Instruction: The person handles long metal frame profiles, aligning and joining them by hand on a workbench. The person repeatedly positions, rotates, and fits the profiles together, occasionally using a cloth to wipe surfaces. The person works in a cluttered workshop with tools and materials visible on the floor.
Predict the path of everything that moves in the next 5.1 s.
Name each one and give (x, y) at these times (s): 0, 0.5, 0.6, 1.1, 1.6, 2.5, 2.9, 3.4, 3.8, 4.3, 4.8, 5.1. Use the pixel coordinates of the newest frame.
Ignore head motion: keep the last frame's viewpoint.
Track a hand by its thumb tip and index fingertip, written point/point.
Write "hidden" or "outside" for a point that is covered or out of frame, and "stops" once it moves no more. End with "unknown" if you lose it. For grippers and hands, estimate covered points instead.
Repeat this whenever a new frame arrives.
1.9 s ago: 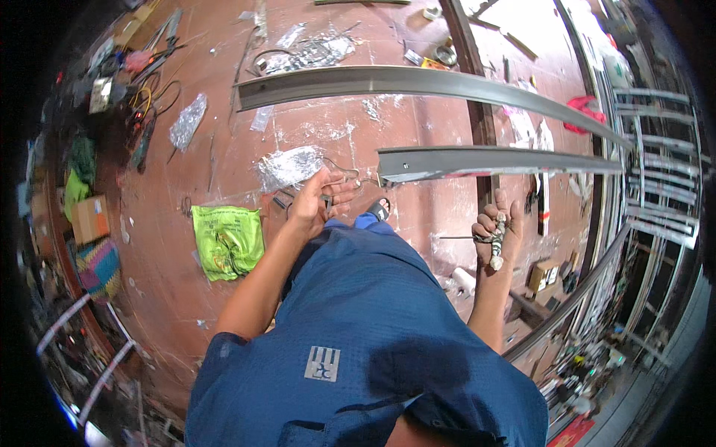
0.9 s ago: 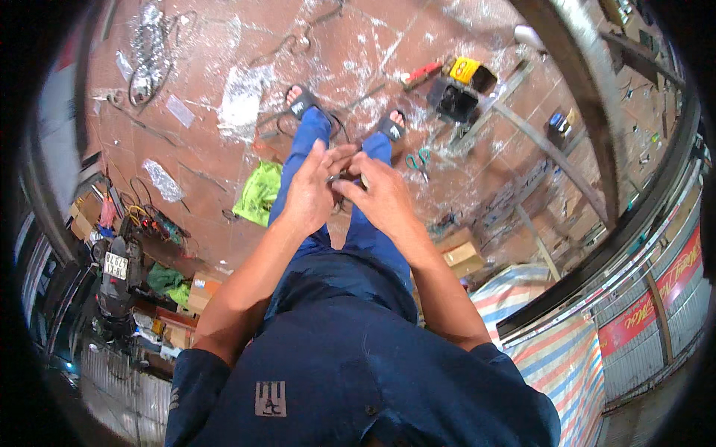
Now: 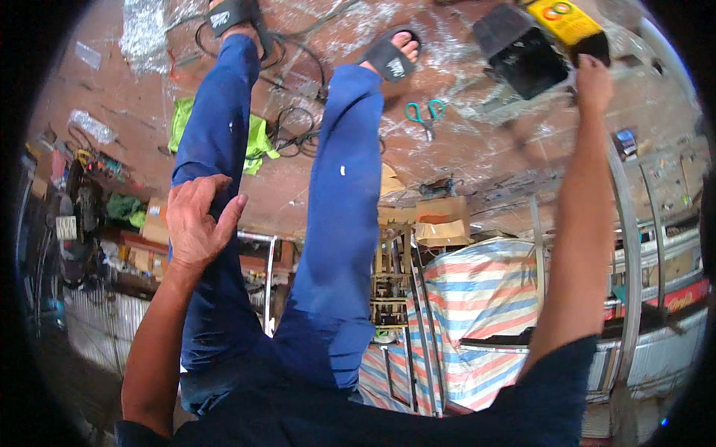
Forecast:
left hand: (237, 199)/(225, 182) (250, 199)/(232, 179) (248, 202)/(229, 182) (257, 205)/(232, 182) (292, 195)/(259, 158) unknown
right hand: (581, 54)/(585, 56) (570, 54)/(579, 55) (576, 58)/(585, 61) (593, 62)/(600, 64) (613, 120)/(598, 119) unknown

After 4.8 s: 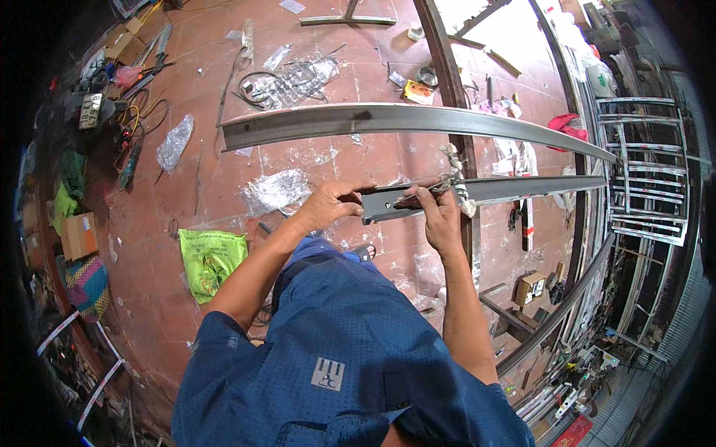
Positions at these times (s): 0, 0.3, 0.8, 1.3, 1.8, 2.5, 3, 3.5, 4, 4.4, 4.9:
grey aluminium profile with white and red label film: (492, 190) (493, 190) (493, 191) (492, 192) (491, 194) (502, 192) (525, 197) (533, 216) (509, 207) (527, 213) (550, 207)
cloth-wrapped T-handle wrench: (453, 182) (440, 181) (410, 175) (417, 174) (420, 174) (397, 180) (405, 187) (425, 169) (434, 267) (378, 299) (403, 288)
left hand: (358, 212)/(372, 187) (361, 209)/(373, 187) (364, 207)/(376, 189) (364, 206)/(375, 189) (364, 205)/(375, 190) (414, 153)/(414, 177) (390, 185)/(408, 186) (401, 163)/(439, 151) (363, 221)/(392, 181) (363, 215)/(405, 170) (391, 211)/(419, 165)
right hand: (422, 188)/(418, 186) (409, 191)/(405, 191) (393, 196)/(399, 190) (391, 196)/(399, 197) (393, 199)/(395, 194) (388, 203)/(392, 193) (376, 199)/(385, 191) (402, 186)/(400, 184) (419, 276)/(411, 282) (371, 296)/(363, 300) (402, 288)/(399, 284)

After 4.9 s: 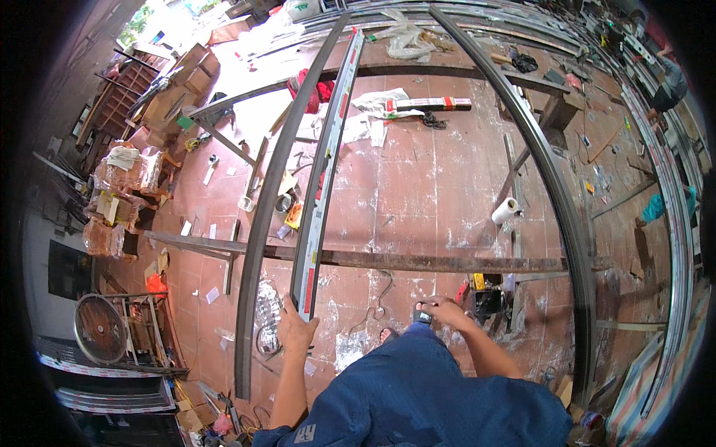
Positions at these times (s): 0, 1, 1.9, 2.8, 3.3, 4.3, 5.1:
grey aluminium profile with white and red label film: (324, 168) (314, 205) (314, 205) (297, 240) (306, 326) (396, 378) (471, 432)
long dark grey aluminium profile: (275, 173) (276, 171) (253, 197) (223, 216) stops
left hand: (318, 323)/(285, 296) (265, 305)/(234, 295) (256, 322)/(250, 313) (307, 336)/(291, 313) (270, 416)/(267, 420) (261, 412)/(271, 398) (236, 367)/(246, 359)
right hand: (424, 307)/(428, 303) (396, 308)/(391, 300) (384, 305)/(384, 299) (330, 303)/(333, 307) (373, 271)/(351, 276) (480, 351)/(439, 333) (591, 403)/(581, 385)

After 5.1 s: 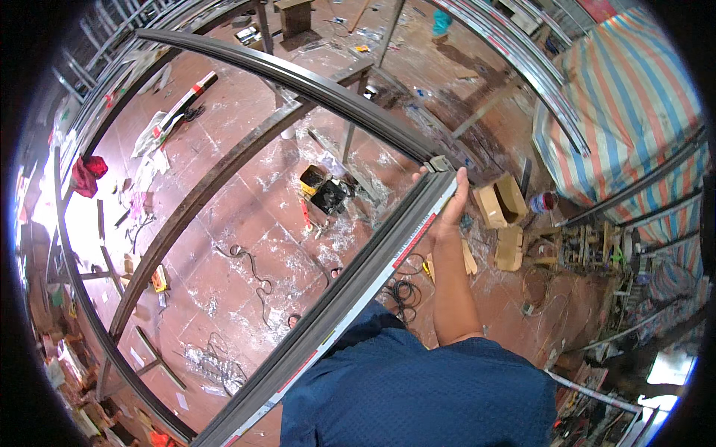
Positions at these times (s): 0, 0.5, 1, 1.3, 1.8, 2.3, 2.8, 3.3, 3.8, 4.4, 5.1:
grey aluminium profile with white and red label film: (341, 304) (356, 311) (354, 305) (328, 341) (297, 352) (261, 372) (289, 356) (318, 350) (336, 340) (343, 333) (344, 328)
left hand: (179, 417)/(184, 406) (170, 405)/(176, 396) (186, 433)/(191, 424) (187, 436)/(192, 428) (191, 422)/(195, 418) (162, 439)/(162, 428) (169, 432)/(172, 424) (191, 446)/(194, 439) outside/(212, 444) outside/(228, 446) outside/(232, 444)
right hand: (467, 170)/(433, 166) (493, 198)/(475, 194) (473, 178)/(454, 177) (490, 176)/(468, 175) (482, 161)/(469, 164) (430, 204)/(416, 200) (447, 203)/(431, 207) (446, 192)/(432, 196) (454, 181)/(437, 192) (445, 172)/(433, 176) (446, 172)/(431, 176)

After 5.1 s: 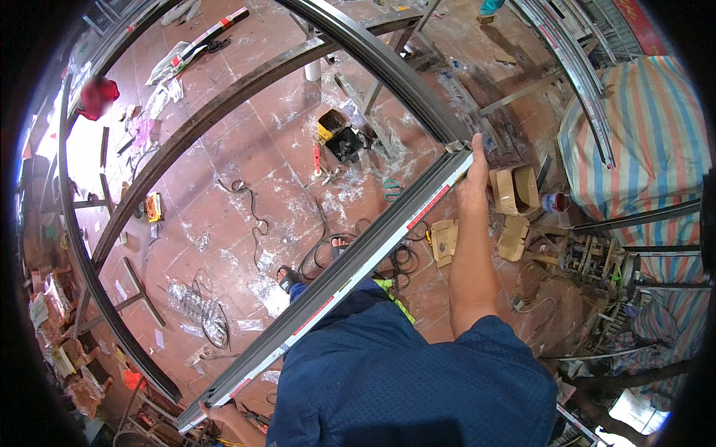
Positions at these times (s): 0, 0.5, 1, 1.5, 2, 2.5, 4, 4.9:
grey aluminium profile with white and red label film: (341, 279) (350, 282) (347, 282) (335, 278) (333, 283) (331, 279) (256, 342) (241, 372)
left hand: (197, 400)/(203, 391) (207, 407)/(213, 398) (202, 404)/(206, 395) (188, 394)/(192, 386) (199, 402)/(204, 391) (186, 397)/(190, 387) (201, 385)/(209, 373) (214, 410)/(210, 391)
right hand: (480, 135)/(462, 136) (493, 146)/(453, 142) (490, 151)/(450, 143) (485, 131)/(465, 133) (470, 123)/(460, 125) (481, 155)/(445, 146) (387, 109)/(381, 112) (271, 368)/(239, 347)

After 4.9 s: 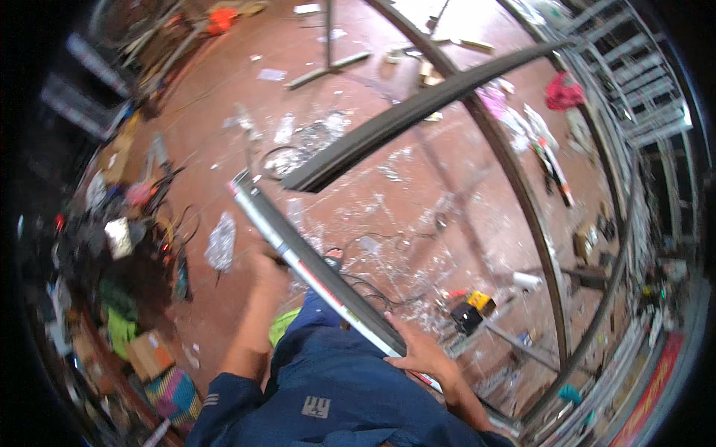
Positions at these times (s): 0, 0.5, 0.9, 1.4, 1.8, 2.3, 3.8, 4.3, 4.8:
grey aluminium profile with white and red label film: (341, 299) (343, 300) (343, 279) (325, 238) (317, 225) (326, 217) (321, 187) stops
long dark grey aluminium profile: (447, 92) (447, 92) (422, 78) (414, 76) (408, 79) (427, 75) (415, 63) stops
left hand: (254, 228)/(285, 227) (242, 188)/(258, 190) (264, 188)/(278, 189) (267, 150)/(276, 153) (267, 146)/(277, 148) (270, 140)/(281, 141) (262, 126)/(296, 135) (267, 119)/(299, 131) (263, 124)/(302, 136)
right hand: (386, 362)/(390, 314) (367, 157)/(366, 164) (335, 108)/(341, 116) (338, 96)/(336, 105) (336, 94)/(334, 104) (363, 73)/(410, 88) (372, 56)/(379, 67) (371, 51)/(370, 59) (375, 53)/(372, 62)

